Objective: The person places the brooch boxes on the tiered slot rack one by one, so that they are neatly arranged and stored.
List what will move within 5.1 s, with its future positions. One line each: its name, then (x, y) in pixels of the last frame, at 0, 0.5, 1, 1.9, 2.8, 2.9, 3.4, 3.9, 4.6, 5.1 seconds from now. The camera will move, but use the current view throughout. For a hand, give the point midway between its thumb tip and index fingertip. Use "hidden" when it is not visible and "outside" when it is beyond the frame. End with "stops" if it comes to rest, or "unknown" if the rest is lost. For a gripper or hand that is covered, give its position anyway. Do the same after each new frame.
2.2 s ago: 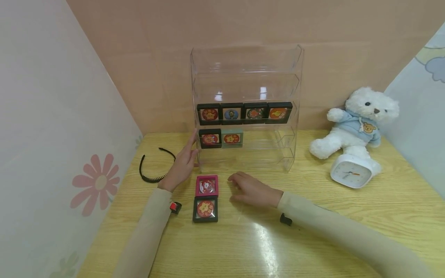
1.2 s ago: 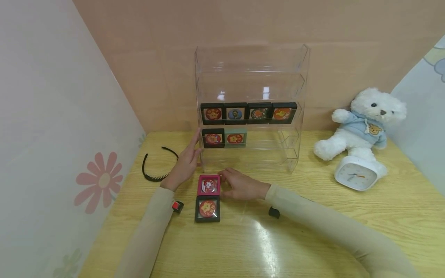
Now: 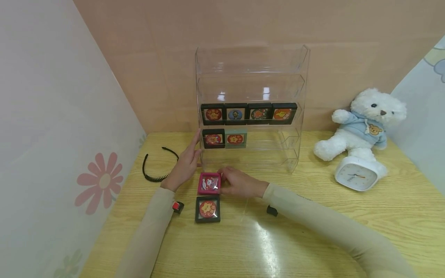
pink brooch box: (210, 183) (213, 183) (214, 184) (228, 177) (263, 133) (263, 133) (257, 137) stops
right hand: (219, 185) (223, 185) (224, 184) (240, 173) (279, 129) (278, 129) (271, 132) (271, 135) (258, 162) (247, 205)

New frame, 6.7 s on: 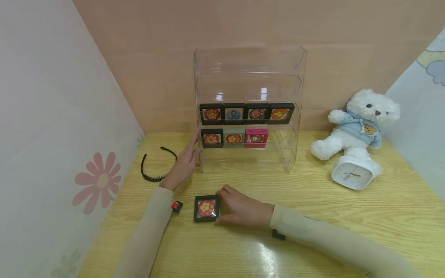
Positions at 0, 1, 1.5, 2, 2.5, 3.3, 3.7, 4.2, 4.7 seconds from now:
black brooch box with red badge: (207, 208) (208, 210) (208, 211) (212, 211) (237, 180) (284, 124) (282, 124) (279, 135) (279, 138)
right hand: (217, 211) (218, 212) (219, 209) (221, 206) (251, 174) (306, 118) (303, 118) (296, 128) (295, 132)

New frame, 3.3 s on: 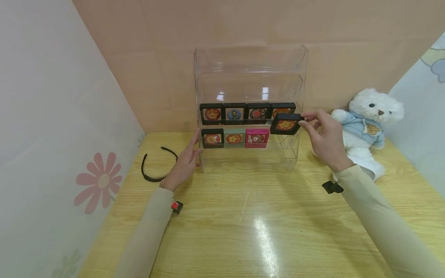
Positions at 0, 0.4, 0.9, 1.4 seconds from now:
black brooch box with red badge: (285, 124) (283, 124) (280, 135) (280, 138)
right hand: (307, 118) (304, 118) (297, 128) (297, 132)

